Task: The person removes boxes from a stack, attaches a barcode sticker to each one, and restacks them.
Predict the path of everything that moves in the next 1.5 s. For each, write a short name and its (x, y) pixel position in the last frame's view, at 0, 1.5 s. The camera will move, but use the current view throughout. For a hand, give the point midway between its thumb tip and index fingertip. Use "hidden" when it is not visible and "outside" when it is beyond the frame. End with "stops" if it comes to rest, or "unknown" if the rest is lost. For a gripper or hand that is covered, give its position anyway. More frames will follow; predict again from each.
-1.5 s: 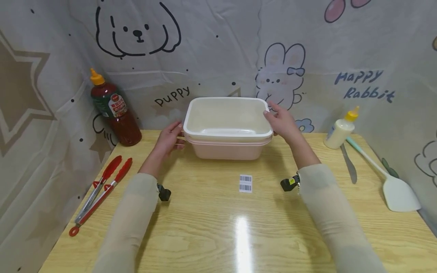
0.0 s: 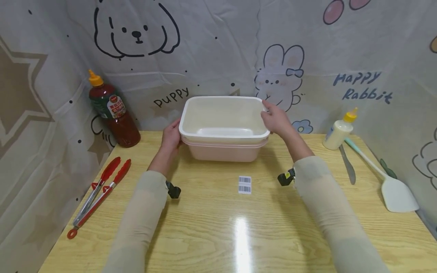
white plastic box: (225, 121) (255, 95)
pink plastic box: (224, 150) (215, 139)
right hand: (261, 106) (297, 73)

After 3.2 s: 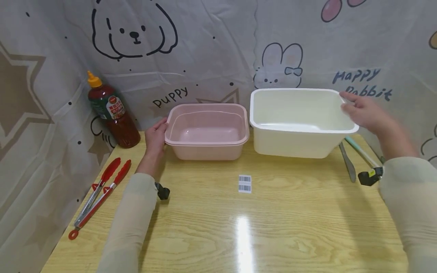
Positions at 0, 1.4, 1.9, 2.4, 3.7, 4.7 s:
white plastic box: (302, 122) (295, 129) stops
left hand: (169, 120) (167, 121) (167, 120) (157, 118) (234, 170) (232, 178)
right hand: (338, 96) (327, 106) (329, 106) (325, 108) (247, 179) (243, 178)

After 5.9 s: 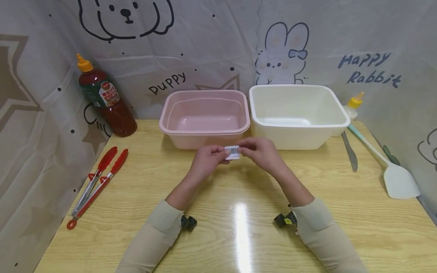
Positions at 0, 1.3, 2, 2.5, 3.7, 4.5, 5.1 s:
barcode sticker: (233, 151) (237, 147) (235, 147) (228, 147) (206, 145) (204, 142) (203, 141)
white sticker backing sheet: (232, 155) (234, 171) (229, 173) (231, 178) stops
left hand: (229, 153) (231, 169) (226, 162) (223, 148) (202, 145) (199, 143) (199, 141)
right hand: (236, 147) (241, 145) (239, 145) (232, 145) (213, 146) stops

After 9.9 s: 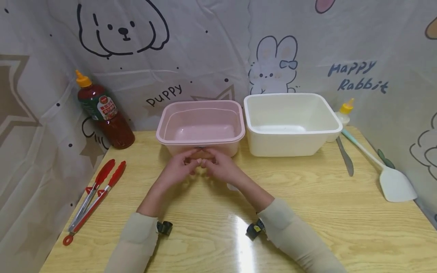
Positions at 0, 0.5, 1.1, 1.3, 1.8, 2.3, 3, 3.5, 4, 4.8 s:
white sticker backing sheet: (232, 187) (232, 187) (232, 187) (232, 187) (232, 187) (232, 187) (232, 187) (232, 187) (238, 185) (242, 182)
left hand: (201, 154) (201, 154) (200, 152) (197, 155) (197, 153) (198, 152) (207, 158) (226, 172) (233, 184) (236, 177)
right hand: (203, 153) (202, 153) (203, 151) (204, 154) (204, 154) (206, 153) (231, 153) (238, 162) (244, 161) (245, 160)

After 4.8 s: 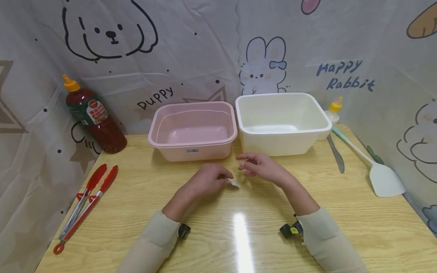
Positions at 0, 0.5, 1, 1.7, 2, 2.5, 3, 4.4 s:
barcode sticker: hidden (235, 169) (240, 170) (235, 168) (235, 169) (238, 166) (242, 163) (242, 168)
white sticker backing sheet: (233, 183) (231, 169) (238, 176) (236, 174) (236, 174) (237, 173) (238, 176) (242, 181)
left hand: (229, 178) (228, 165) (233, 174) (232, 167) (233, 168) (231, 170) (232, 174) (235, 184)

